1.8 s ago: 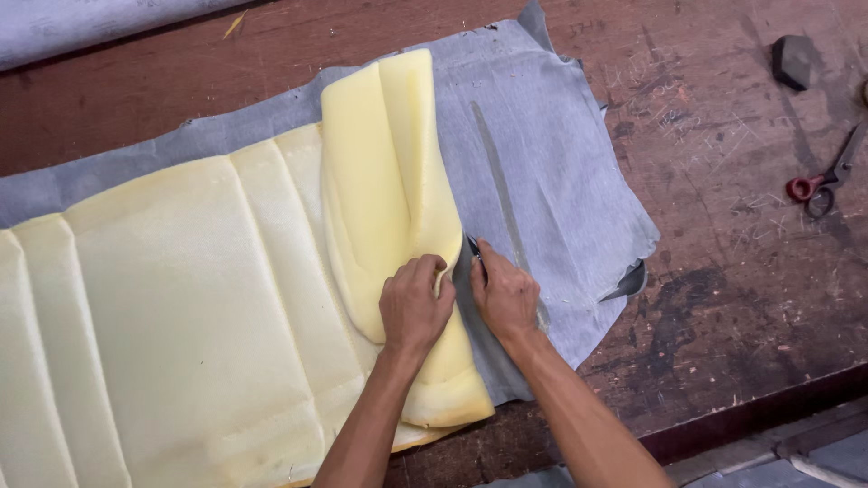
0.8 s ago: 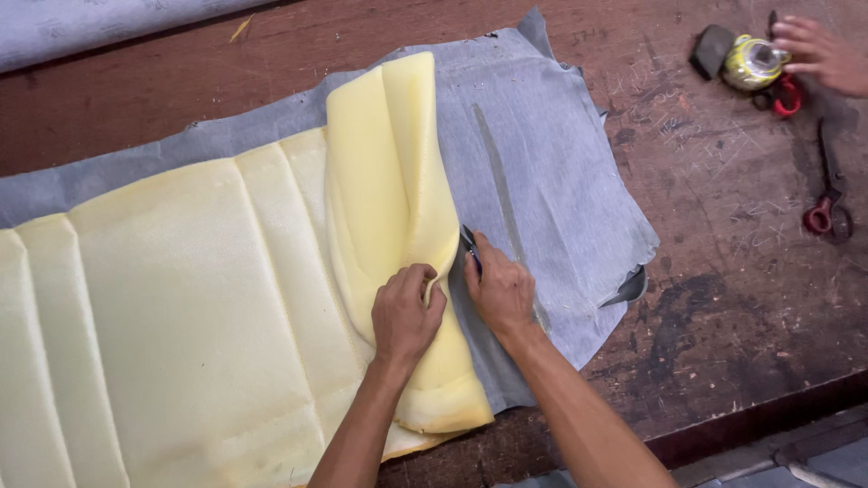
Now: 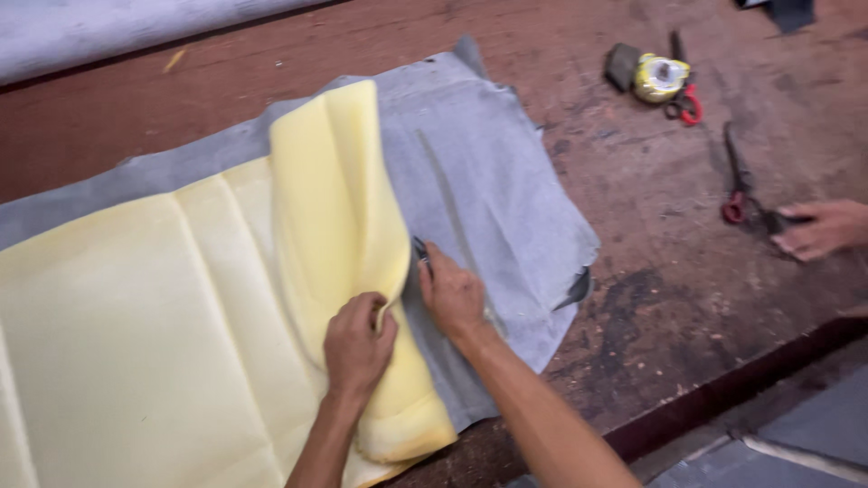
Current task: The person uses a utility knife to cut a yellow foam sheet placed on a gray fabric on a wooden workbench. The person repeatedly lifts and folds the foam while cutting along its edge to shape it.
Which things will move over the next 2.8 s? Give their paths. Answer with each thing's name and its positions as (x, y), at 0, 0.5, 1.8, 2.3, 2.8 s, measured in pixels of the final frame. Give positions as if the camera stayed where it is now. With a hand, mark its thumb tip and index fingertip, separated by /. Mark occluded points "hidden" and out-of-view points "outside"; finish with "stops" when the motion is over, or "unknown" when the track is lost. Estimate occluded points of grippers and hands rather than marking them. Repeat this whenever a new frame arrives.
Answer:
yellow foam sheet: (210, 325) (248, 268) (271, 243) (276, 255) (290, 251)
blue thread snips: (422, 253) (427, 275) (436, 297) (448, 270) (449, 302)
left hand: (387, 313)/(380, 305) (421, 298)/(419, 266) (409, 322)/(404, 284) (417, 329)/(414, 288) (420, 325)/(416, 288)
right hand: (421, 263)/(429, 242) (420, 285)/(434, 259) (431, 311)/(446, 282) (450, 283)/(448, 266) (459, 312)/(455, 278)

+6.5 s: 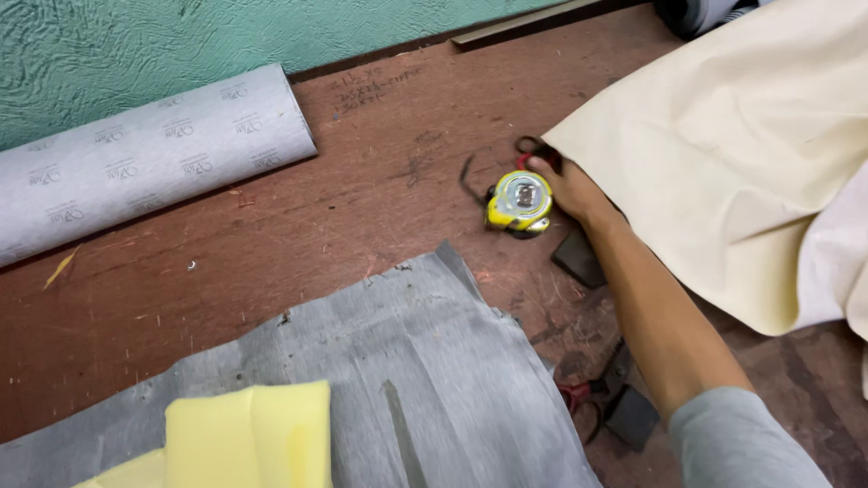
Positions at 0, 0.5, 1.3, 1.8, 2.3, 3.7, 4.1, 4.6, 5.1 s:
yellow foam sheet: (237, 441) (237, 441) (237, 441) (237, 441) outside outside outside outside outside
yellow tape measure: (519, 202) (463, 168) stops
scissors with bright red and black handles: (534, 153) (506, 97) stops
scissors with dark red and black handles: (597, 389) (597, 389) (611, 328) (602, 327) (570, 285) stops
dark gray cube weight: (631, 418) (631, 418) (642, 405) (645, 383) (608, 338) stops
right hand: (533, 162)/(549, 145) (517, 207)/(531, 161) (543, 347)/(549, 314) (629, 384)/(641, 347) outside/(555, 456) outside outside outside outside

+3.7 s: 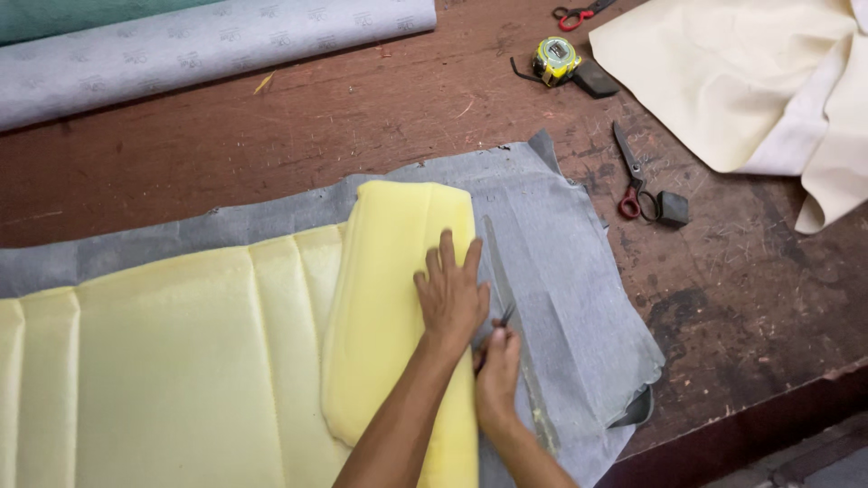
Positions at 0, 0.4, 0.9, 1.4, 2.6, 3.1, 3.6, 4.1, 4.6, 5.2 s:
yellow foam sheet: (251, 352) (251, 342) (226, 316) (236, 295) (219, 302) (215, 307) (235, 286) (254, 278) (236, 290) (226, 304)
blue thread snips: (503, 320) (482, 358) (449, 354) (447, 336) (440, 338) (434, 328) (431, 322) (433, 324) stops
left hand: (485, 288)/(471, 245) (420, 290)/(413, 257) (428, 293)/(414, 258) (418, 301)/(415, 262) (411, 323)/(412, 265) (413, 323)/(412, 263) (416, 321)/(414, 262) (415, 317)/(419, 261) stops
right hand: (498, 333)/(488, 323) (472, 353)/(473, 346) (435, 344)/(449, 326) (439, 332)/(448, 309) (429, 332)/(434, 304) (424, 322)/(430, 300) (423, 319)/(430, 297) (431, 322)/(437, 299) stops

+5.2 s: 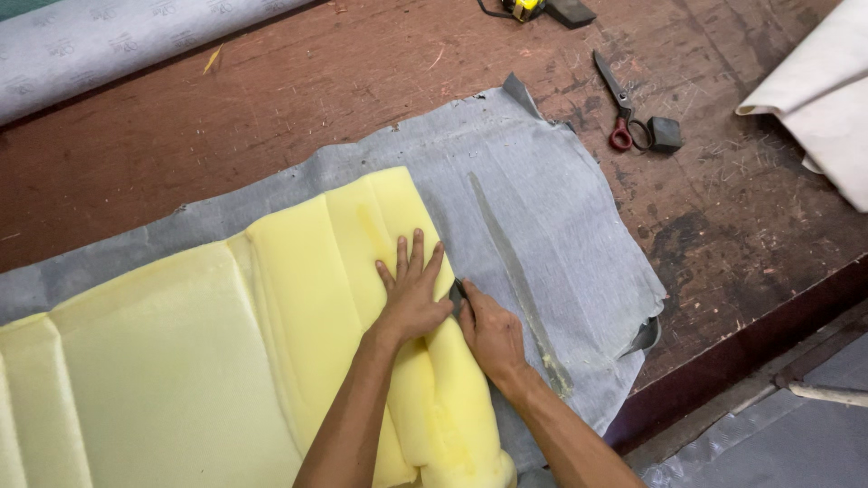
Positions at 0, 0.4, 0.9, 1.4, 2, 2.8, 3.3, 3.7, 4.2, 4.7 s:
yellow foam sheet: (258, 352) (261, 353) (259, 347) (256, 350) (249, 334) (217, 328) (227, 352) (240, 456) (241, 457) (240, 480)
blue thread snips: (460, 291) (463, 290) (459, 284) (453, 265) (435, 207) outside (464, 258) (514, 325) (496, 372) (534, 401)
left hand: (445, 308)/(437, 245) (445, 308)/(439, 244) (444, 307)/(439, 245) (443, 304)/(438, 245) (421, 305)/(429, 239) (398, 317)/(362, 273) (394, 305)/(372, 261) (460, 355)/(421, 315) outside/(411, 453) (444, 478)/(405, 428)
right hand: (465, 303)/(465, 280) (467, 302)/(468, 278) (462, 295)/(464, 271) (455, 276)/(458, 252) (436, 215)/(439, 194) outside (452, 260)/(458, 240) (506, 334)/(502, 314) (494, 380)/(487, 354) (521, 411)/(531, 379)

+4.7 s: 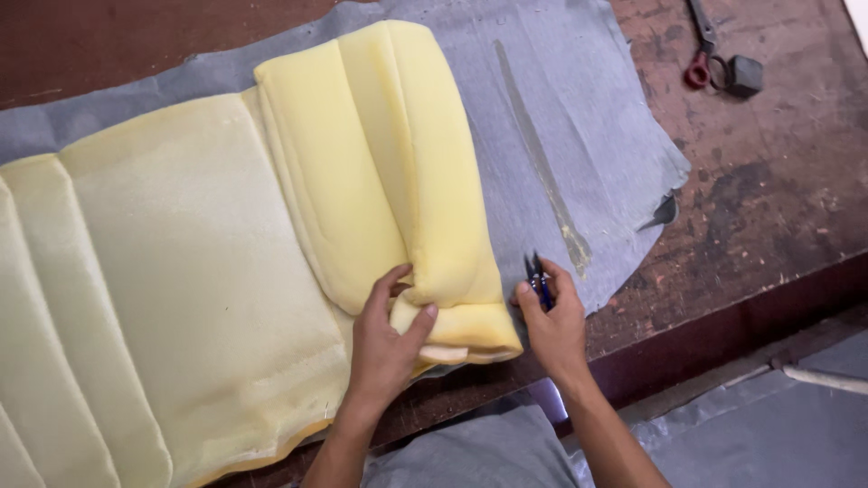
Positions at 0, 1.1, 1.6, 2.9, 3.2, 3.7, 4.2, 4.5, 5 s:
yellow foam sheet: (251, 264) (253, 257) (267, 244) (268, 236) stops
blue thread snips: (538, 282) (533, 317) (523, 327) (511, 329) (510, 327) (510, 327) (512, 326) (505, 318) (505, 313)
left hand: (435, 309)/(405, 268) (488, 315)/(479, 295) (489, 333)/(473, 329) (489, 337)/(477, 330) (487, 333)/(476, 328) (483, 336)/(474, 330) (461, 320)/(454, 312) (464, 329)/(454, 324) (455, 326)/(446, 321)
right hand: (523, 285)/(539, 264) (518, 318)/(529, 295) (515, 336)/(528, 302) (505, 337)/(516, 305) (503, 330)/(514, 300) (502, 332)/(515, 304) (504, 333)/(517, 304) (498, 325)/(511, 294) (498, 318)/(510, 291)

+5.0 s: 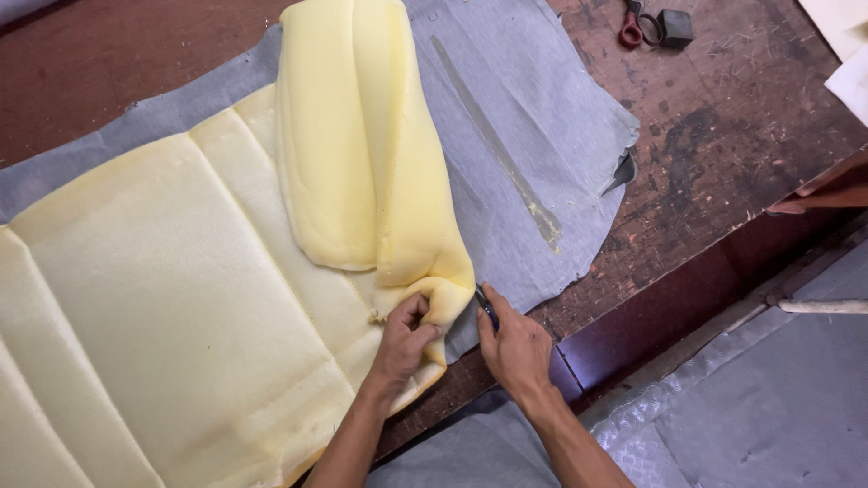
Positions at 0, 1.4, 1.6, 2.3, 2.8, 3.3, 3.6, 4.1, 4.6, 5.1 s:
yellow foam sheet: (233, 274) (234, 270) (227, 276) (233, 286) (241, 280) (234, 287) (243, 285) (238, 296) stops
blue thread snips: (486, 306) (504, 295) (500, 302) (509, 302) (483, 303) (477, 303) (478, 303) (471, 309) (466, 302) (463, 300)
left hand: (439, 329)/(430, 326) (416, 336)/(411, 331) (392, 338)/(382, 332) (447, 315)/(430, 273) (434, 304)/(405, 281) (388, 274)/(351, 271) (375, 296)/(349, 313) (372, 328)/(361, 349) (374, 332)/(360, 357) (373, 335)/(355, 364)
right hand: (480, 313)/(486, 284) (495, 303)/(507, 274) (491, 309)/(501, 276) (505, 312)/(511, 281) (482, 313)/(488, 280) (479, 315)/(483, 284) (476, 314)/(483, 282) (471, 326)/(477, 293) (469, 316)/(474, 288) (469, 315)/(470, 291)

